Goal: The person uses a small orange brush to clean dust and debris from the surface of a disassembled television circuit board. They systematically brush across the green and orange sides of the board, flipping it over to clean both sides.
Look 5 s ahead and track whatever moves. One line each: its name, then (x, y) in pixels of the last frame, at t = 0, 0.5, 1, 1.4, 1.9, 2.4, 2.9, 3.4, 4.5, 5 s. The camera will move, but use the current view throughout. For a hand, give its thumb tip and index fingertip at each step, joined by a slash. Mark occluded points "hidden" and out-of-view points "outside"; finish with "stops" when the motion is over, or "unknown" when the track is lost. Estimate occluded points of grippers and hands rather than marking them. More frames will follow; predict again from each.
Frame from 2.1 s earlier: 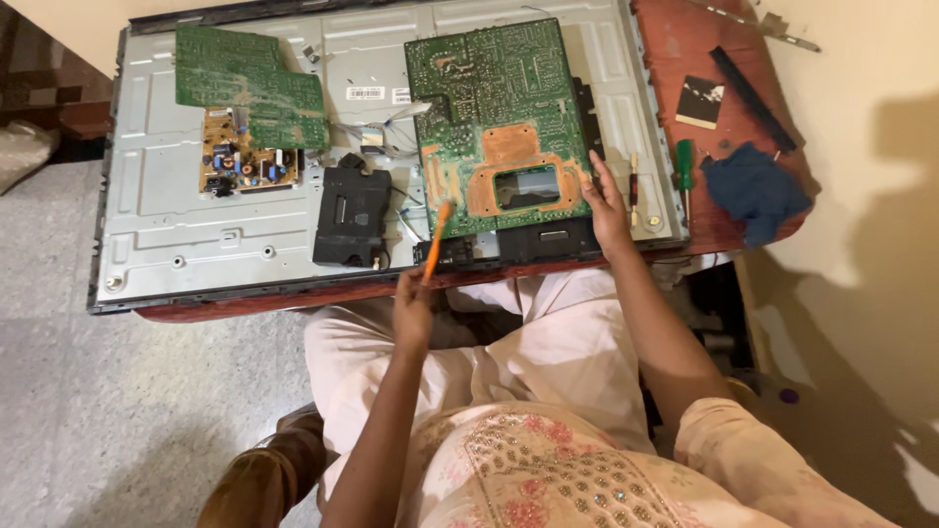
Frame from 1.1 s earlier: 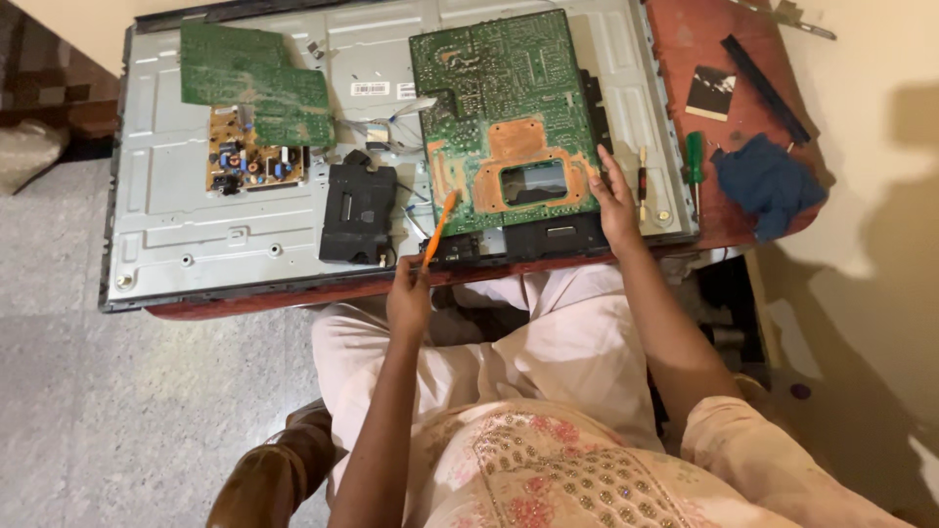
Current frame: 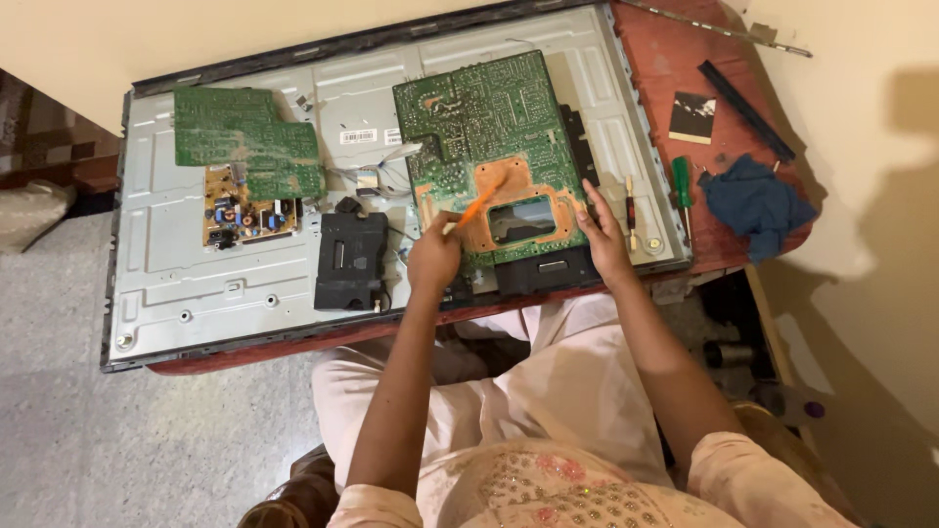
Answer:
small orange brush: (478, 204) (459, 202) (408, 188) (410, 224) (495, 183) (403, 121) (431, 117) (500, 99) (515, 204) (474, 232)
left hand: (454, 233)/(455, 220) (441, 235)/(440, 224) (396, 223)/(392, 214) (398, 260)/(393, 252) (470, 215)/(469, 202) (396, 151)/(393, 142) (418, 145)/(416, 138) (490, 114)/(487, 117) (490, 231)/(488, 220) (459, 259)/(454, 250)

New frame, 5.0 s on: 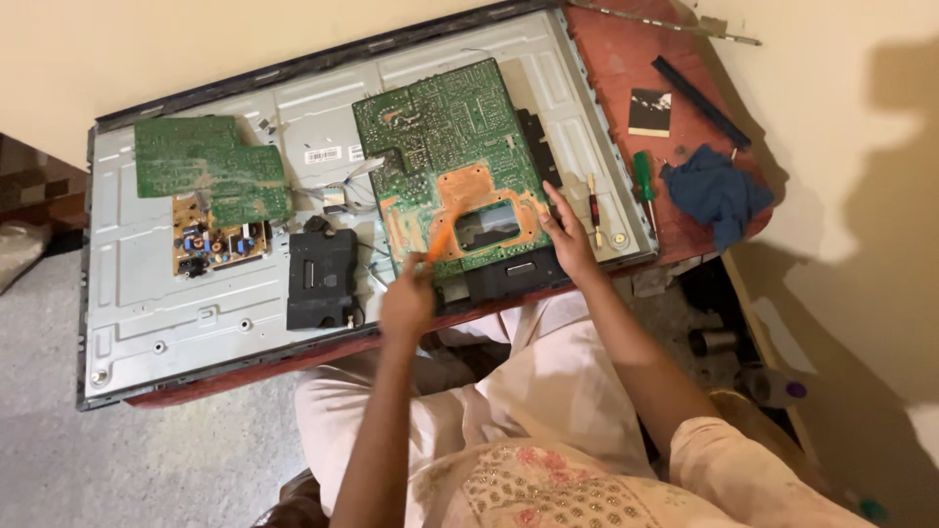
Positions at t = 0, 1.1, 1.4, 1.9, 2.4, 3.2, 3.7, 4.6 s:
small orange brush: (440, 241) (387, 257) (392, 245) (395, 247) (379, 283) (358, 265) (382, 220) (471, 191)
large green and orange circuit board with cutout: (449, 170) (447, 171) (448, 167) (449, 168) (444, 169) (450, 169) (445, 166) (549, 114)
left hand: (427, 269)/(422, 260) (374, 293)/(370, 285) (379, 280)/(377, 273) (381, 280)/(377, 273) (368, 323)/(362, 312) (360, 302)/(370, 297) (399, 270)/(387, 264) (498, 245)/(484, 239)
right hand: (540, 213)/(544, 185) (538, 215)/(542, 185) (540, 213)/(544, 184) (540, 214)/(543, 185) (537, 214)/(540, 186) (531, 216)/(537, 193) (533, 214)/(536, 185) (608, 161)/(606, 101)

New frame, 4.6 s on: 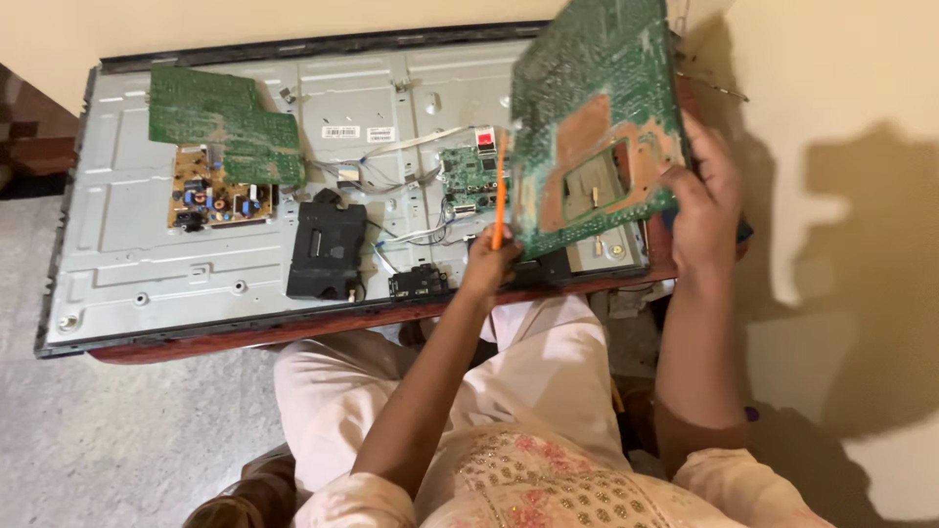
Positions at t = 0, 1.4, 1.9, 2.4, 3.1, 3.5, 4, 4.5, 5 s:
small orange brush: (500, 191) (370, 215) (377, 227) (384, 240) (386, 267) (396, 255) (399, 280) (405, 249) (456, 211)
large green and orange circuit board with cutout: (594, 125) (463, 188) (457, 191) (461, 185) (462, 190) (462, 189) (462, 186) (461, 190) (464, 182)
left hand: (520, 247)/(507, 239) (396, 247)/(399, 231) (391, 264)/(388, 253) (372, 278)/(377, 270) (370, 298)/(365, 299) (377, 279)/(372, 279) (378, 303)/(373, 303) (382, 270)/(379, 267) (435, 225)/(430, 226)
right hand: (663, 170)/(668, 114) (409, 272)/(405, 228) (491, 256)/(493, 235) (570, 217)/(567, 206) (564, 220)/(560, 212) stops

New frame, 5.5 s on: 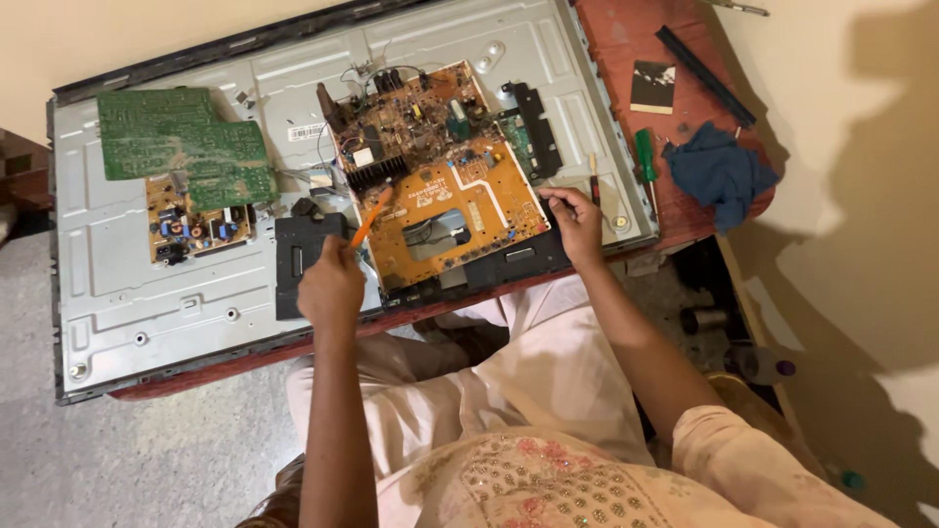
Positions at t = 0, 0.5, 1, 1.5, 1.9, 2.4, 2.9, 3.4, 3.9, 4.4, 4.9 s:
small orange brush: (368, 221) (483, 215) (463, 196) (480, 213) (459, 258) (448, 260) (364, 296) (353, 250) (317, 255) (355, 221) (350, 208)
left hand: (349, 246)/(346, 248) (458, 235)/(453, 232) (446, 217)/(440, 219) (452, 232)/(446, 230) (425, 271)/(424, 264) (423, 276)/(420, 272) (331, 323)/(330, 320) (337, 281)/(335, 281) (301, 294)/(298, 293) (340, 251)/(335, 248) (336, 244)/(334, 240)

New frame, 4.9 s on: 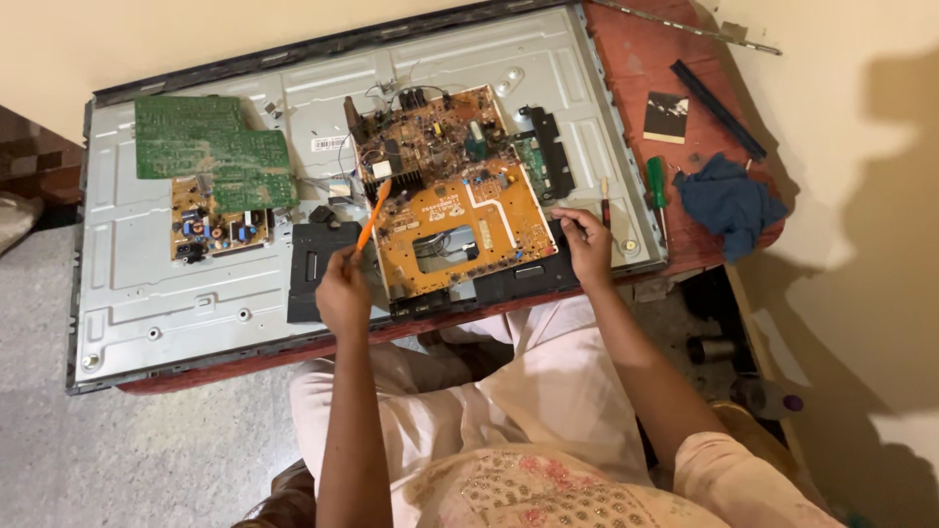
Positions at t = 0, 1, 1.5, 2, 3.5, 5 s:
small orange brush: (371, 219) (370, 242) (381, 216) (369, 204) (374, 240) (401, 265)
left hand: (355, 253)/(353, 249) (359, 272)/(357, 271) (364, 249)/(360, 247) (360, 243)/(355, 238) (366, 270)/(363, 270) (379, 289)/(377, 285)

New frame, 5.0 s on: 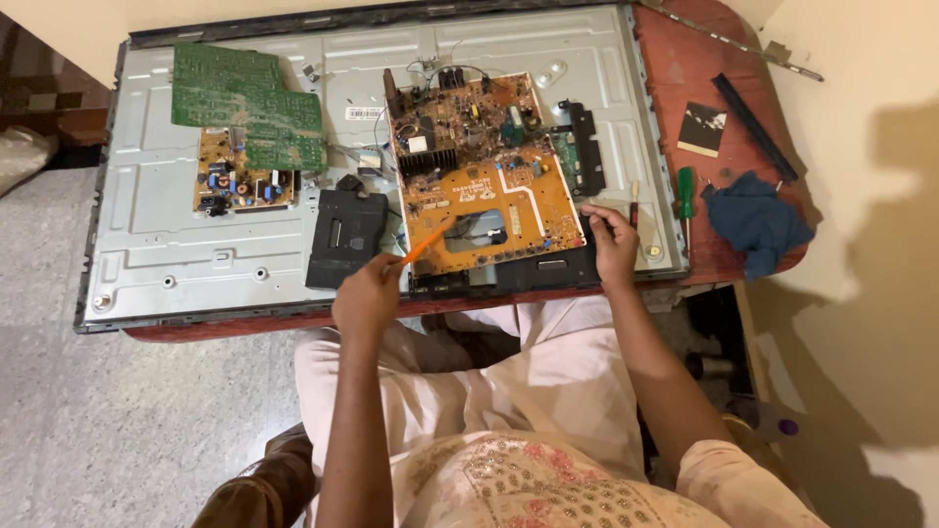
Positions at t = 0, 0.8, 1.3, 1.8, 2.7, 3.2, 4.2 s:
small orange brush: (424, 243) (412, 245) (417, 237) (457, 214) (492, 193) (449, 188) (513, 231)
left hand: (400, 264)/(397, 260) (387, 269)/(383, 268) (393, 264)/(391, 262) (434, 235)/(428, 231) (470, 208)/(468, 209) (427, 206)/(424, 208) (505, 238)/(494, 257)

